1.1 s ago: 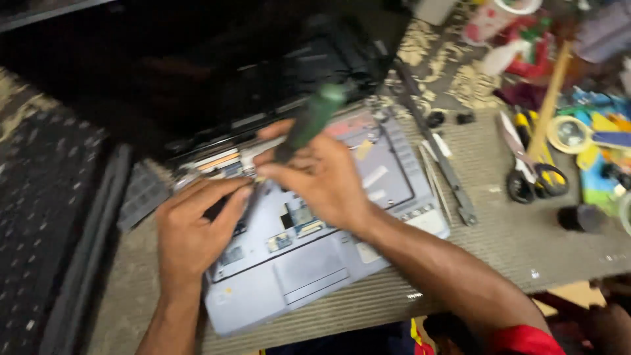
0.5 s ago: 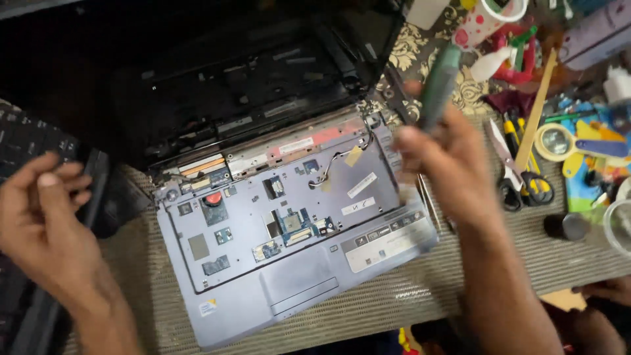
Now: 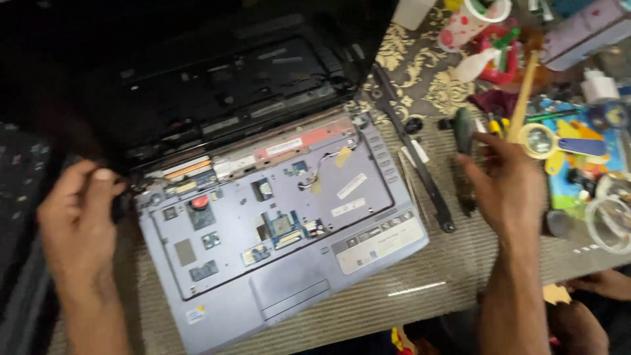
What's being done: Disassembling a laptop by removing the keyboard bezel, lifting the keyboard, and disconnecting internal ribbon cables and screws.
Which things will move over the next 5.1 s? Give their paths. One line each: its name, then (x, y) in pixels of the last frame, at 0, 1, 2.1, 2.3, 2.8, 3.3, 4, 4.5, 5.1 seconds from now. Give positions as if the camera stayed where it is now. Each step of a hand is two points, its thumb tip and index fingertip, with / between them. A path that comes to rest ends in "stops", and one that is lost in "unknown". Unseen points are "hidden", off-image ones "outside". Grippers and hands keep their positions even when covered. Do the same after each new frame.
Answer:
green-handled screwdriver: (464, 148) (428, 164) stops
metal tweezers: (413, 180) (393, 155) (372, 163) (424, 159) (374, 184) (361, 191) (362, 191) (357, 196) (358, 201)
right hand: (456, 160)/(473, 140) (392, 164)/(380, 145) (354, 166)/(358, 154) (409, 145)/(376, 164) (339, 194)/(330, 165) (327, 204)/(318, 183) (329, 200)/(322, 190) (323, 205)/(315, 192) (323, 209)/(316, 193)

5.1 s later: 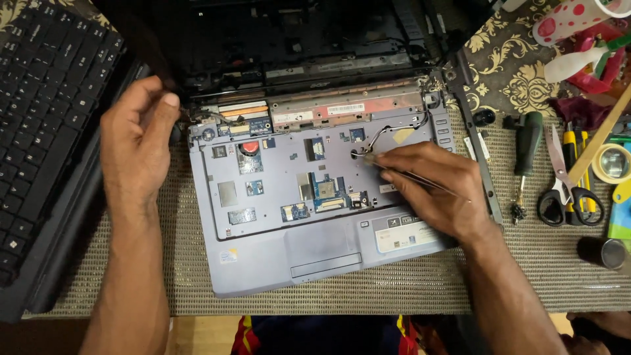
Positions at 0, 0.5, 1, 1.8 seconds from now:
metal tweezers: (418, 179) (406, 183) (398, 195) (401, 195)
right hand: (382, 180)/(380, 161) (375, 180)/(370, 164) stops

